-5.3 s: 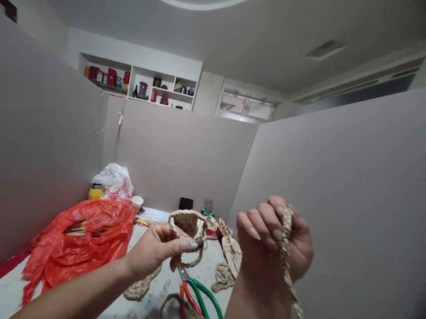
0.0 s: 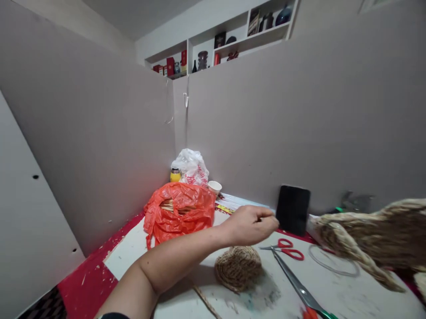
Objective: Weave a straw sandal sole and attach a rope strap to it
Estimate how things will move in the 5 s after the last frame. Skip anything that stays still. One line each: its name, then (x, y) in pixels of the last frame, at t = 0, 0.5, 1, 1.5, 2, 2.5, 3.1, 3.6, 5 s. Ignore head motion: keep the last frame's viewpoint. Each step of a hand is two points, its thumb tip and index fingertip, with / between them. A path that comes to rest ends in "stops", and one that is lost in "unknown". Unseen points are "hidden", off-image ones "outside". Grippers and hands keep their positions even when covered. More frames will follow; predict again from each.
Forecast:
small white strip: hidden hidden (291, 217) (291, 217) (295, 223) (294, 221) (272, 203) (271, 205) (294, 209)
left hand: (281, 226)/(268, 230) (303, 244)/(294, 232) (302, 221)/(284, 212) (306, 220)/(288, 212) (308, 226)/(295, 217) (307, 225)/(295, 219) (277, 200)/(283, 205) (273, 199)/(267, 199) (294, 204)/(277, 197)

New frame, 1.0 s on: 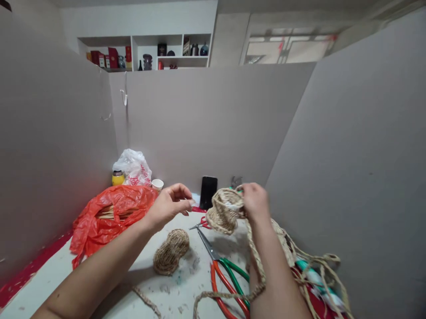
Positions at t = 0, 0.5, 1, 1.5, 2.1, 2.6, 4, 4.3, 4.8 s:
thick braided straw rope: hidden (228, 289) (231, 301) (223, 296) (206, 283) (208, 280) (209, 284) (198, 297) (175, 291)
small white strip: (194, 202) (194, 202) (196, 206) (195, 205) (186, 194) (184, 196) (193, 196) (219, 172) (193, 187)
left hand: (199, 204)/(191, 199) (199, 203)/(193, 198) (201, 206)/(197, 201) (200, 206)/(197, 203) (187, 191)/(192, 194) (183, 191)/(182, 191) (192, 193)/(187, 189) (196, 196)/(192, 191) (196, 199)/(188, 218)

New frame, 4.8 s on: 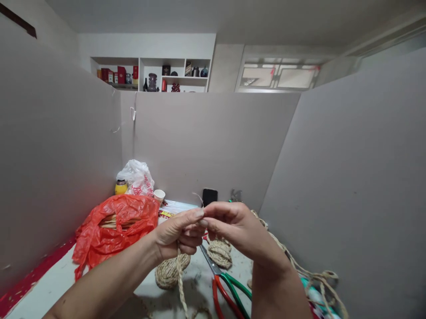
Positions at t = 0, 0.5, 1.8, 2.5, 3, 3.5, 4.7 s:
thick braided straw rope: (182, 297) (185, 302) (213, 302) outside (199, 317) outside outside
small white strip: (199, 198) (235, 187) hidden hidden hidden hidden hidden
left hand: (201, 210)/(193, 228) (209, 219)/(215, 226) (191, 200)/(193, 207) outside outside unknown
right hand: (200, 220)/(198, 226) (230, 196)/(230, 205) outside outside/(192, 315) unknown

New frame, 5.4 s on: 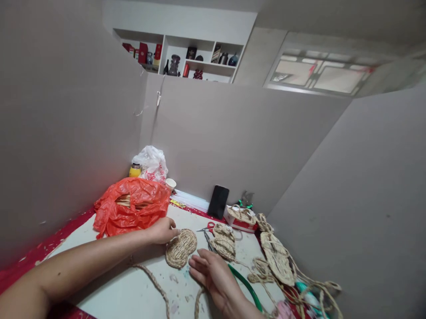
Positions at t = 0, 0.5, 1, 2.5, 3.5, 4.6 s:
woven straw sandal with straps and white beads: (224, 241) (224, 241) hidden (226, 232) (230, 225) (204, 234)
plain woven straw sole: (181, 248) (192, 225) (224, 199) (187, 225) (188, 225) hidden
left hand: (179, 228)/(179, 227) (193, 219)/(186, 208) (226, 190)/(222, 182) (192, 225)/(192, 223) (192, 227)/(192, 225) (206, 229)/(207, 222)
right hand: (197, 247)/(200, 250) (211, 215)/(202, 216) unknown

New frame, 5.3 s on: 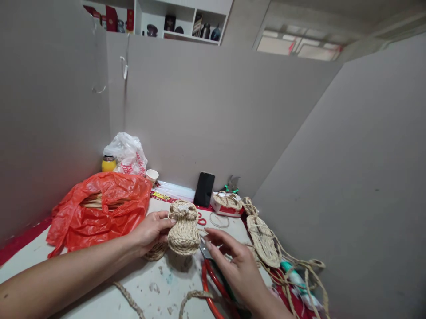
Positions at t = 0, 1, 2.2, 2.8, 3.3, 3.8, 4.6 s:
woven straw sandal with straps and white beads: (183, 228) (190, 234) (226, 233) stops
plain woven straw sole: (156, 249) (156, 249) (156, 249) (156, 249) (156, 249) (158, 239) (164, 226)
left hand: (180, 222)/(180, 219) (186, 230)/(189, 221) (165, 223)/(163, 215) (165, 229)/(165, 218) (165, 234)/(166, 224) (165, 232)/(163, 223) (172, 219)/(174, 216)
right hand: (209, 243)/(205, 232) (200, 244)/(200, 252) (262, 225)/(260, 226) (224, 271)/(218, 266) (232, 304)/(227, 306) outside/(178, 305) (252, 294)/(246, 293)

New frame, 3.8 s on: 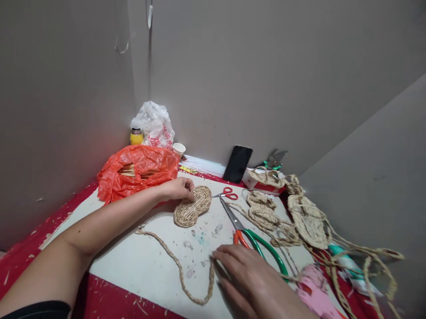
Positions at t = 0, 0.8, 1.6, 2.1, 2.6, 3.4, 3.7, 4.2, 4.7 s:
woven straw sandal with straps and white beads: (262, 211) (262, 211) (262, 211) (262, 211) (262, 211) (262, 211) (261, 208) (273, 200) (261, 225)
plain woven straw sole: (193, 206) (200, 194) (197, 195) (206, 202) (218, 218) (206, 224) (206, 223) (203, 223) (197, 233)
thin twisted straw rope: (285, 235) (285, 235) (287, 226) (289, 236) (297, 241) (288, 231) (281, 235) (290, 235) hidden
left hand: (196, 201)/(193, 193) (204, 190)/(205, 187) (203, 189)/(204, 186) (217, 194)/(219, 188) (234, 210)/(240, 194) (220, 215)/(221, 214) (221, 214)/(220, 214) (217, 215)/(220, 215) (206, 219)/(213, 207)
right hand: (224, 275)/(211, 261) (292, 264)/(283, 263) (241, 205)/(239, 206) (271, 195)/(266, 202) (271, 199)/(283, 220) (301, 201)/(297, 203) (270, 195)/(272, 193) (286, 196)/(283, 200) (291, 220)/(282, 216)

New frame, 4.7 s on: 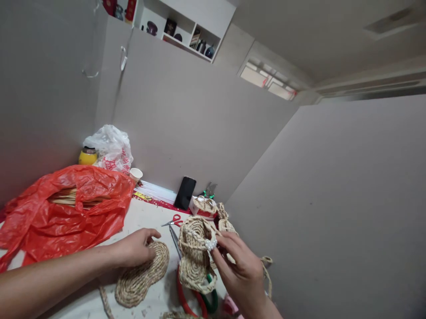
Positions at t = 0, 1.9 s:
woven straw sandal with straps and white beads: (197, 254) (182, 259)
plain woven straw sole: (142, 274) (140, 285)
left hand: (154, 254)/(162, 238) (174, 246)/(180, 238)
right hand: (216, 246)/(210, 244) (230, 262)/(226, 252)

